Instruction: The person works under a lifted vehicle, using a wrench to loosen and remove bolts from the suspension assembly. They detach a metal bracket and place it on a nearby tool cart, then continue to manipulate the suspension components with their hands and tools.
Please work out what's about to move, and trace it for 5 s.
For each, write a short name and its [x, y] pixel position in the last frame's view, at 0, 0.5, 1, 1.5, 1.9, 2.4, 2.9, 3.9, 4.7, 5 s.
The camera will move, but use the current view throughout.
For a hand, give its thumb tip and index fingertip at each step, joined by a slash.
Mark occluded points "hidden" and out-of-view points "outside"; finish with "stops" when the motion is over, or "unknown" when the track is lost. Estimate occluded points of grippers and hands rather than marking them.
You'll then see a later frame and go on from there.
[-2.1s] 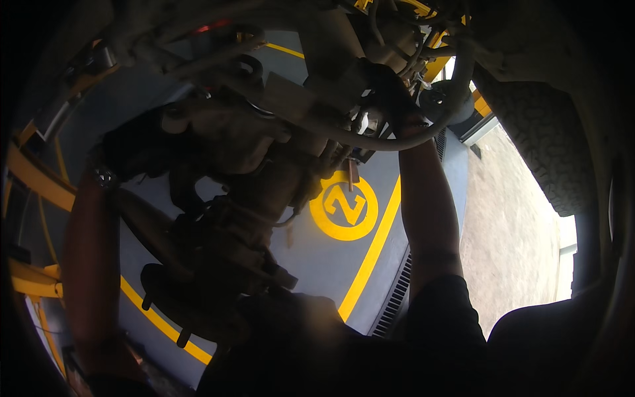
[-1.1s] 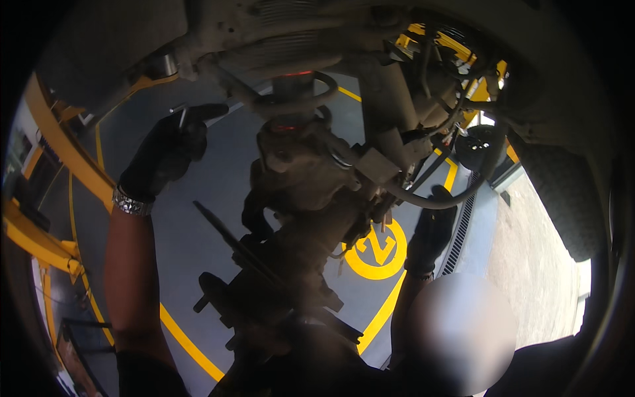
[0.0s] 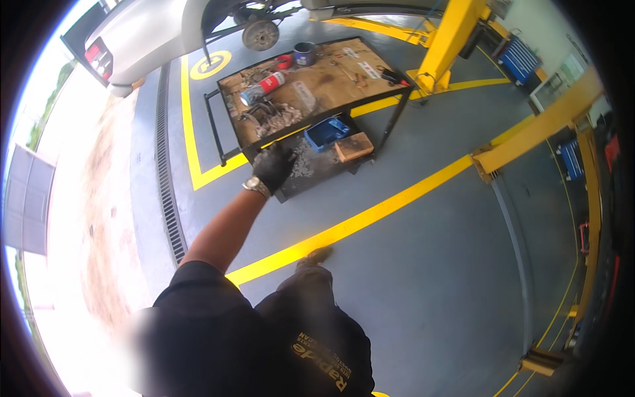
left hand: [293, 157]/[290, 155] [271, 134]/[269, 131] [366, 203]/[375, 195] [316, 107]/[319, 103] [407, 336]/[433, 345] unknown
right hand: [363, 369]/[365, 371] [413, 309]/[418, 308] [399, 235]/[377, 225] [364, 335]/[352, 333] outside outside unknown

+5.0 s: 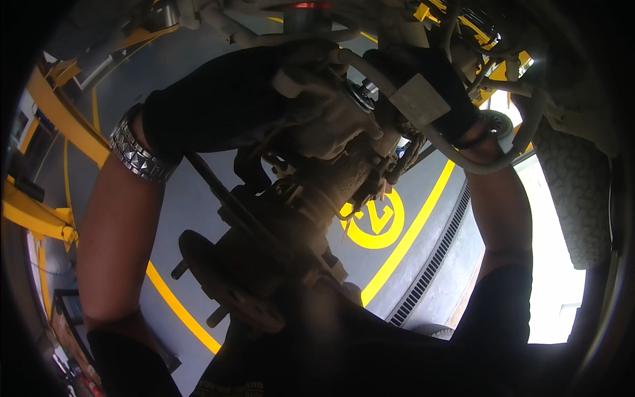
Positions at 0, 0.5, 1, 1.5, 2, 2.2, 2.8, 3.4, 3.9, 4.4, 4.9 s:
chrome socket tool: [370, 88] [378, 89] [377, 87] [383, 91] [379, 80] [385, 80] [373, 76] [372, 81] [377, 86] stops
left hand: [295, 113]/[329, 81] [310, 116]/[335, 65] [321, 107]/[329, 83] [315, 115]/[336, 83] [330, 111]/[334, 49] [348, 121]/[353, 51] [333, 108]/[334, 50] [322, 103]/[327, 51] [324, 104]/[346, 47] [315, 109]/[349, 50] [310, 113]/[344, 46]
right hand: [386, 89]/[370, 62] [403, 106]/[386, 72] [393, 95]/[376, 62] [401, 99]/[386, 63] [407, 95]/[390, 56] [404, 92]/[384, 51] [393, 86]/[368, 46] [405, 87]/[381, 44] [397, 99]/[383, 67] [399, 92]/[379, 63] [399, 94]/[385, 66]

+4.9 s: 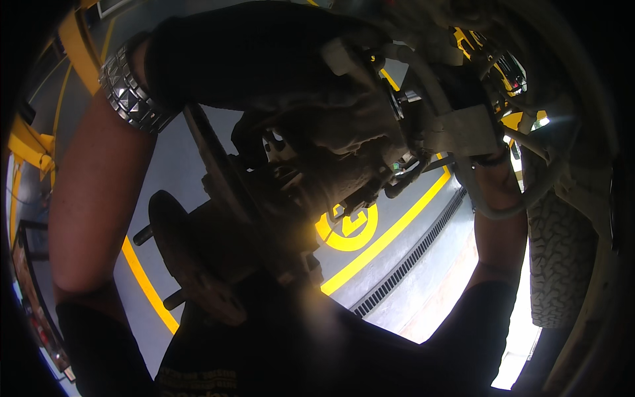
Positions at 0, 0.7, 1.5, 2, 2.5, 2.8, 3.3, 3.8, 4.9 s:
left hand: [346, 100]/[401, 46] [352, 100]/[409, 36] [365, 83]/[365, 54] [374, 87]/[372, 68] [361, 84]/[362, 68] [357, 80]/[363, 52] [356, 79]/[368, 56] [334, 91]/[368, 49] [354, 87]/[365, 63]
right hand: [423, 110]/[421, 79] [426, 103]/[416, 63] [416, 106]/[410, 74] [426, 101]/[416, 80] [420, 103]/[415, 80] [421, 96]/[413, 76] [426, 99]/[414, 84] [416, 101]/[413, 77] [415, 106]/[409, 71]

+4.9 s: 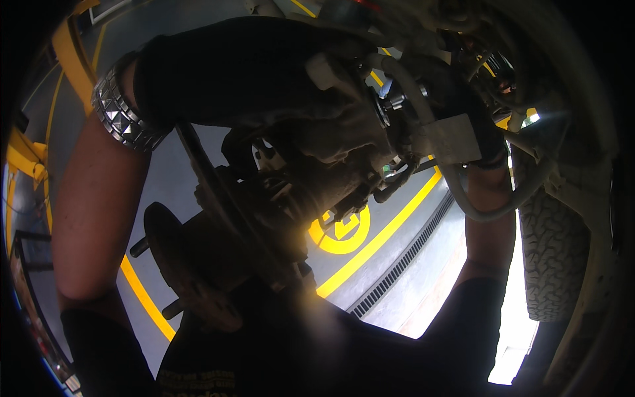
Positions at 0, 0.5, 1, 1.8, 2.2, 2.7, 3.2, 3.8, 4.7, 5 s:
left hand: [346, 99]/[358, 73] [342, 103]/[362, 82] [350, 92]/[365, 78] [337, 105]/[372, 67] [357, 103]/[370, 82] [342, 102]/[347, 84] [344, 106]/[351, 89] [331, 116]/[346, 89] [331, 117]/[353, 93] [327, 120]/[351, 89]
right hand: [407, 114]/[401, 79] [418, 120]/[411, 100] [414, 116]/[408, 95] [415, 103]/[410, 87] [418, 107]/[408, 87] [426, 108]/[415, 92] [424, 117]/[414, 95] [425, 116]/[407, 84] [412, 121]/[398, 76] [397, 98]/[396, 85]

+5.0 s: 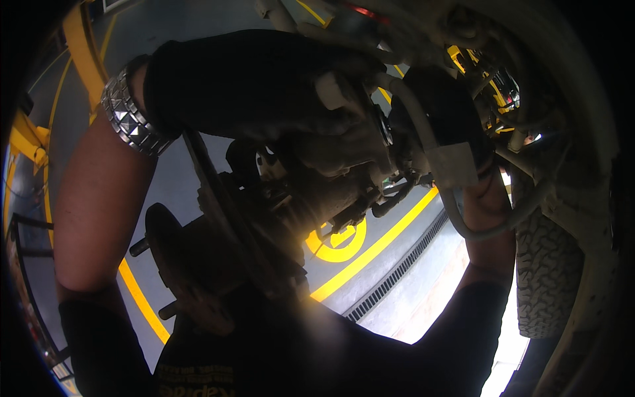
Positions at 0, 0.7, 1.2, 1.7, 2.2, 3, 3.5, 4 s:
left hand: [326, 131]/[352, 101] [329, 126]/[361, 90] [338, 124]/[372, 78] [142, 74]/[156, 52] [139, 265]/[148, 263] [53, 339]/[50, 337] [49, 337]/[49, 337] [46, 315]/[48, 320]
right hand: [397, 111]/[398, 98] [394, 101]/[386, 84] [393, 109]/[386, 96] [419, 218]/[423, 215] [194, 259]/[194, 259] [149, 273]/[154, 268] [145, 270]/[154, 268] [133, 280]/[141, 277]

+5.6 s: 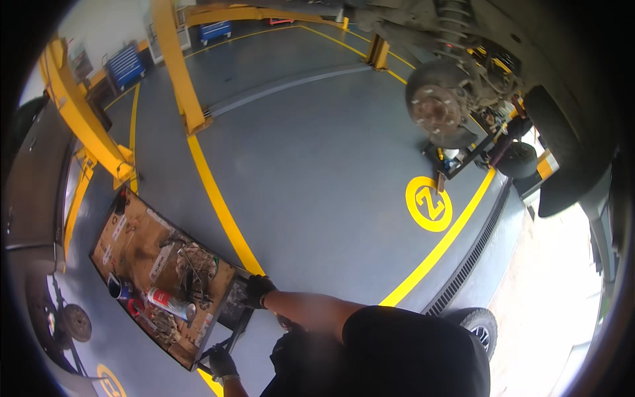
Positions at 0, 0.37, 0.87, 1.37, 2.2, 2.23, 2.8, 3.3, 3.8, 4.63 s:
black tool cart with cardboard top: [164, 278] [163, 275] [178, 264] [189, 279] [226, 269] [228, 271] [229, 255] [239, 256] [292, 231] [297, 238]
left hand: [221, 351]/[219, 349] [217, 346]/[217, 346] [224, 356]/[224, 358] [237, 377]/[234, 371] [246, 388]/[244, 380] [246, 386]/[242, 379] [243, 374]/[240, 367] [198, 362]/[192, 358] [234, 323]/[230, 317] [321, 370]/[324, 364]
right hand: [243, 298]/[244, 280] [244, 298]/[243, 277] [273, 327]/[275, 306] [288, 334]/[292, 333] [305, 376]/[308, 363] [304, 378]/[307, 364] [306, 357]/[314, 352] [265, 369]/[272, 368] [278, 377]/[289, 373] outside

